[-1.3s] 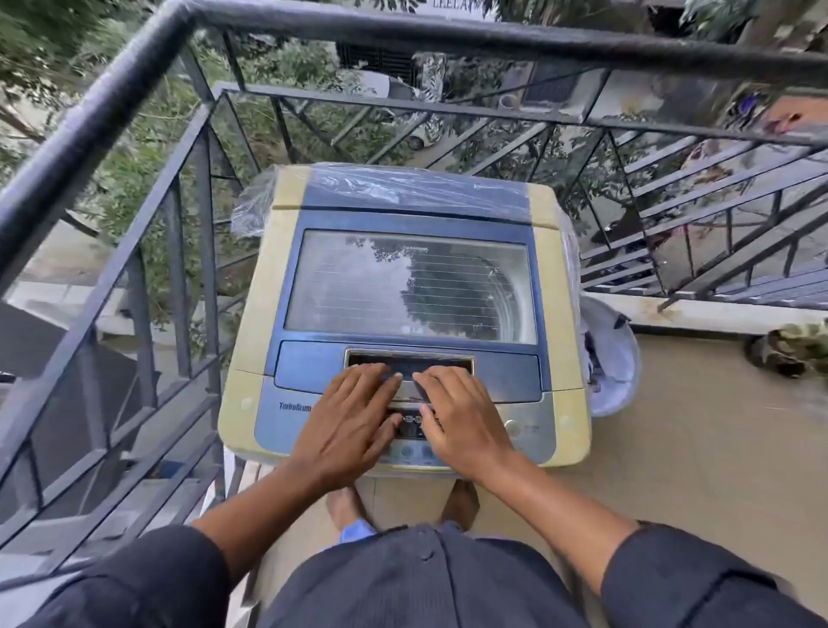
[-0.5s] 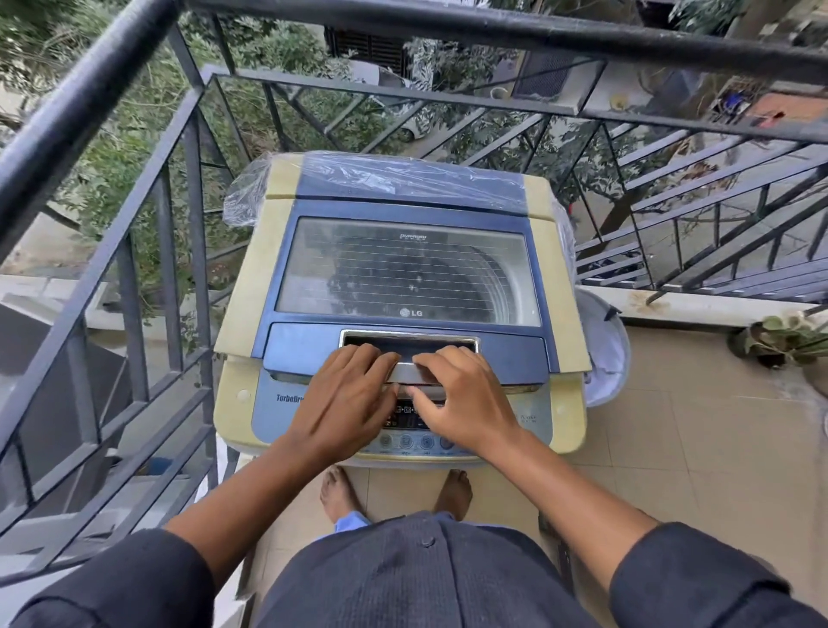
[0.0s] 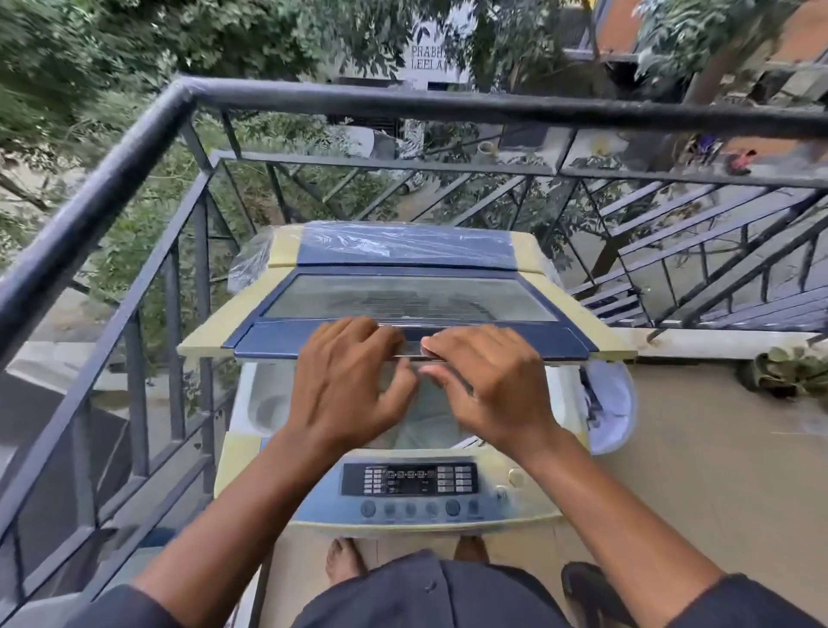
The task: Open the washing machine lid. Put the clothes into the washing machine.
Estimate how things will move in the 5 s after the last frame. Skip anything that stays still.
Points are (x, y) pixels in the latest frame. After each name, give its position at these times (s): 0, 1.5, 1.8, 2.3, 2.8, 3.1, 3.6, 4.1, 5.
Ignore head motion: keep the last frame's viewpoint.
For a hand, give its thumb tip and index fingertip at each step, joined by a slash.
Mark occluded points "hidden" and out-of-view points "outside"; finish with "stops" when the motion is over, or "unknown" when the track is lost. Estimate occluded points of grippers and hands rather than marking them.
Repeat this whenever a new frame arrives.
washing machine lid with glass window: (409, 298) (406, 209) (407, 213) (402, 221) stops
white shirt: hidden hidden hidden hidden hidden hidden hidden (644, 327) (566, 367)
left hand: (404, 357)/(391, 352) (416, 205)/(393, 96) (418, 209)/(392, 103) (408, 221)/(383, 119) (417, 253)/(396, 175) (433, 283)/(431, 217) (540, 327)/(549, 295) (623, 334)/(628, 315) (603, 372)/(598, 368)
right hand: (428, 358)/(431, 340) (423, 202)/(440, 102) (421, 208)/(441, 105) (431, 215)/(452, 107) (452, 249)/(486, 170) (471, 289)/(509, 230) (573, 343)/(588, 314) (630, 368)/(628, 358) (568, 389)/(575, 396)

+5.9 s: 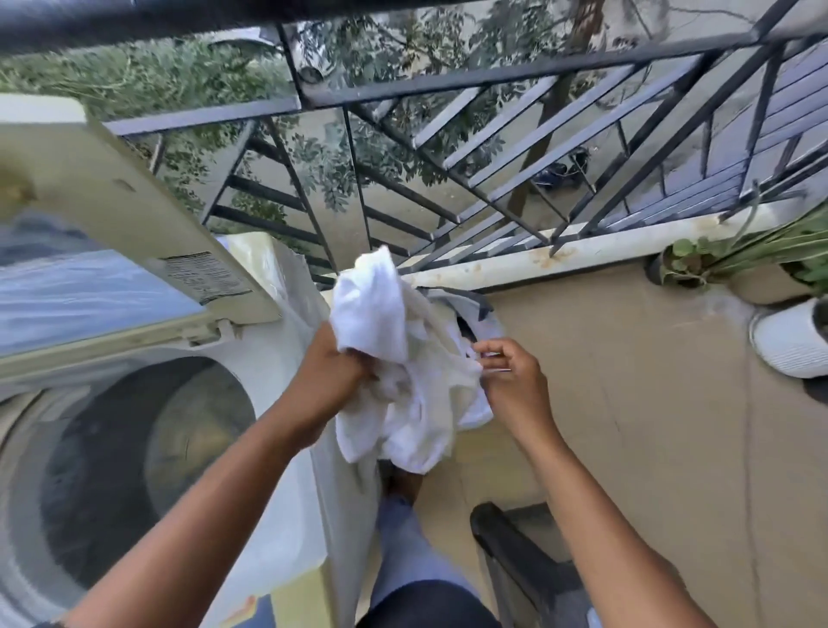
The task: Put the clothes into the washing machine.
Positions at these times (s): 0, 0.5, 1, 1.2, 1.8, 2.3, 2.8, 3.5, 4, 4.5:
white shirt: (404, 369) (330, 330) (201, 391) (98, 410) (241, 486) stops
small white garment with printed label: hidden hidden hidden hidden hidden (431, 353) (431, 353) (432, 353) (434, 318) (454, 341)
left hand: (389, 336)/(412, 340) (249, 368)/(281, 323) outside outside outside (136, 463)/(148, 452) (427, 344)/(432, 340) (428, 355)/(427, 355) (428, 349)/(409, 322) (434, 315)/(435, 323)
right hand: (483, 372)/(473, 351) (456, 352)/(434, 355) (105, 446)/(63, 401) outside (167, 508)/(157, 516) (336, 402)/(327, 396) (465, 368)/(460, 364) (454, 357)/(462, 365) (464, 327)/(470, 331) (497, 204)/(490, 195)

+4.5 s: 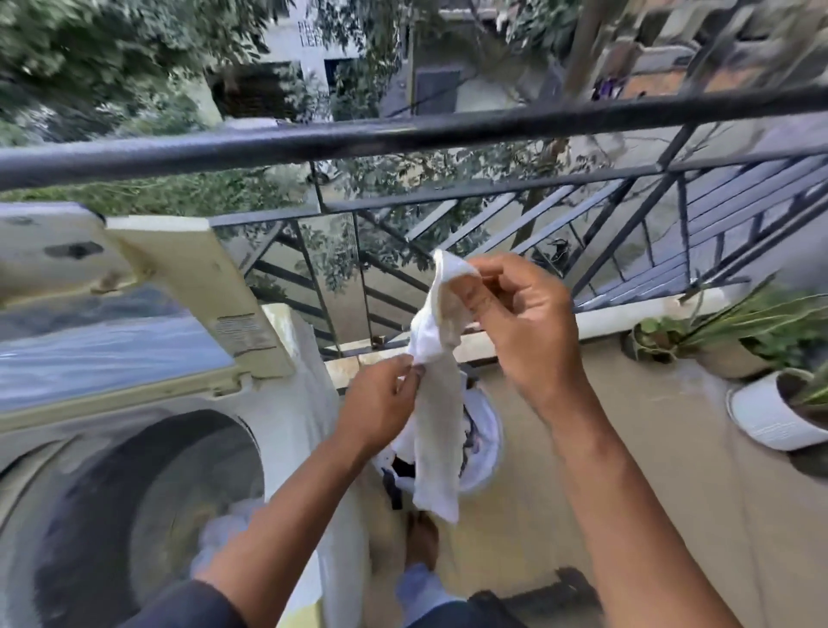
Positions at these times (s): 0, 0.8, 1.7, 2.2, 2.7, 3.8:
small white garment with printed label: (437, 388) (402, 327) (113, 469) (169, 538) (228, 561) (228, 561)
olive gray garment: (417, 437) (417, 437) (417, 437) (417, 437) (417, 437) (422, 421)
left hand: (420, 366)/(422, 374) (204, 248)/(257, 262) outside outside (171, 494)/(184, 487) (416, 431)/(420, 429)
right hand: (455, 279)/(451, 274) (374, 467)/(407, 418) (33, 486)/(26, 467) (163, 524)/(161, 536) (308, 466)/(290, 462) (440, 423)/(439, 423)

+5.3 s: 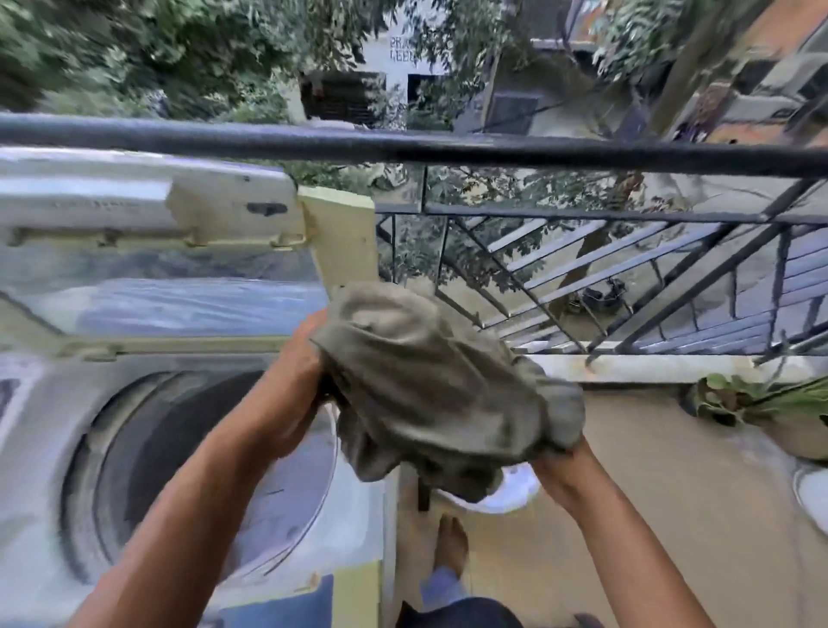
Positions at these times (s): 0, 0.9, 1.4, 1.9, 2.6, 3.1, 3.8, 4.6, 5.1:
olive gray garment: (440, 395) (236, 455) (273, 481) stops
black garment: (463, 409) (463, 409) (463, 409) (463, 409) (459, 423) (475, 398) (555, 417) (485, 373) (383, 351)
left hand: (372, 333)/(398, 323) (66, 502)/(81, 465) (167, 457)/(176, 444) (460, 421)/(472, 412) (462, 455)/(468, 450) (469, 435)/(448, 418) (484, 380)/(503, 372) (409, 303)/(430, 286) unknown
right hand: (514, 447)/(517, 415) (254, 392)/(248, 388) (321, 427)/(314, 422) (499, 442)/(495, 432) (476, 438)/(483, 435) (486, 388)/(492, 396) (645, 345)/(625, 344) (536, 387)/(532, 367) unknown

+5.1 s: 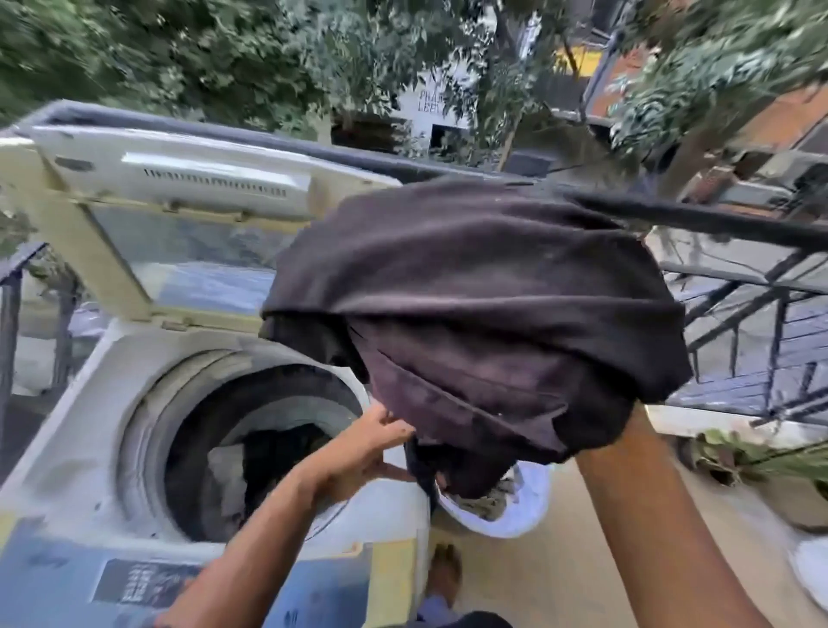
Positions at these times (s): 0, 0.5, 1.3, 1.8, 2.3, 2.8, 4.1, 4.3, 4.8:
black garment: (437, 344) (337, 303) (270, 452) (286, 459) stops
white cloth: hidden hidden hidden hidden (486, 450) (486, 450) (502, 411) (515, 409) (477, 372)

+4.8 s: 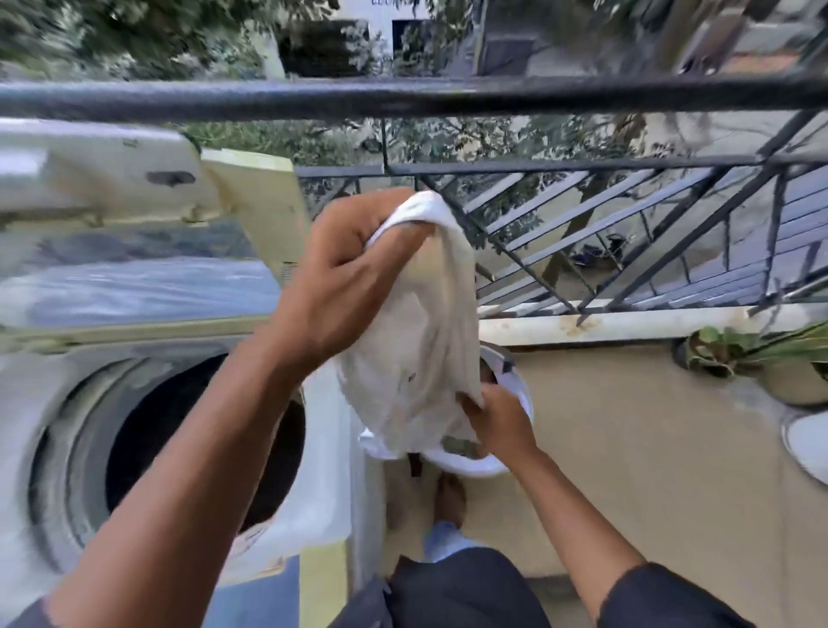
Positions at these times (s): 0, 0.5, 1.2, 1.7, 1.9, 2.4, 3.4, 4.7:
white cloth: (414, 337) (438, 322) (241, 360) (214, 422) (216, 422) (255, 461) (255, 461) hidden
khaki brown garment: (462, 416) (462, 416) (462, 416) (462, 416) (462, 416) (462, 416) (462, 416) (477, 359)
left hand: (424, 215)/(412, 256) (260, 385)/(279, 361) (1, 429)/(9, 403) (100, 465)/(102, 449) (66, 478)/(80, 472) (142, 492)/(155, 484) (459, 425)/(462, 425) (492, 389)/(455, 355)
right hand: (465, 396)/(465, 400) (453, 305)/(435, 278) (231, 342)/(228, 300) (153, 445)/(166, 419) (206, 433)/(189, 431) (231, 470)/(217, 475) (485, 448)/(480, 437) (494, 378)/(493, 365)

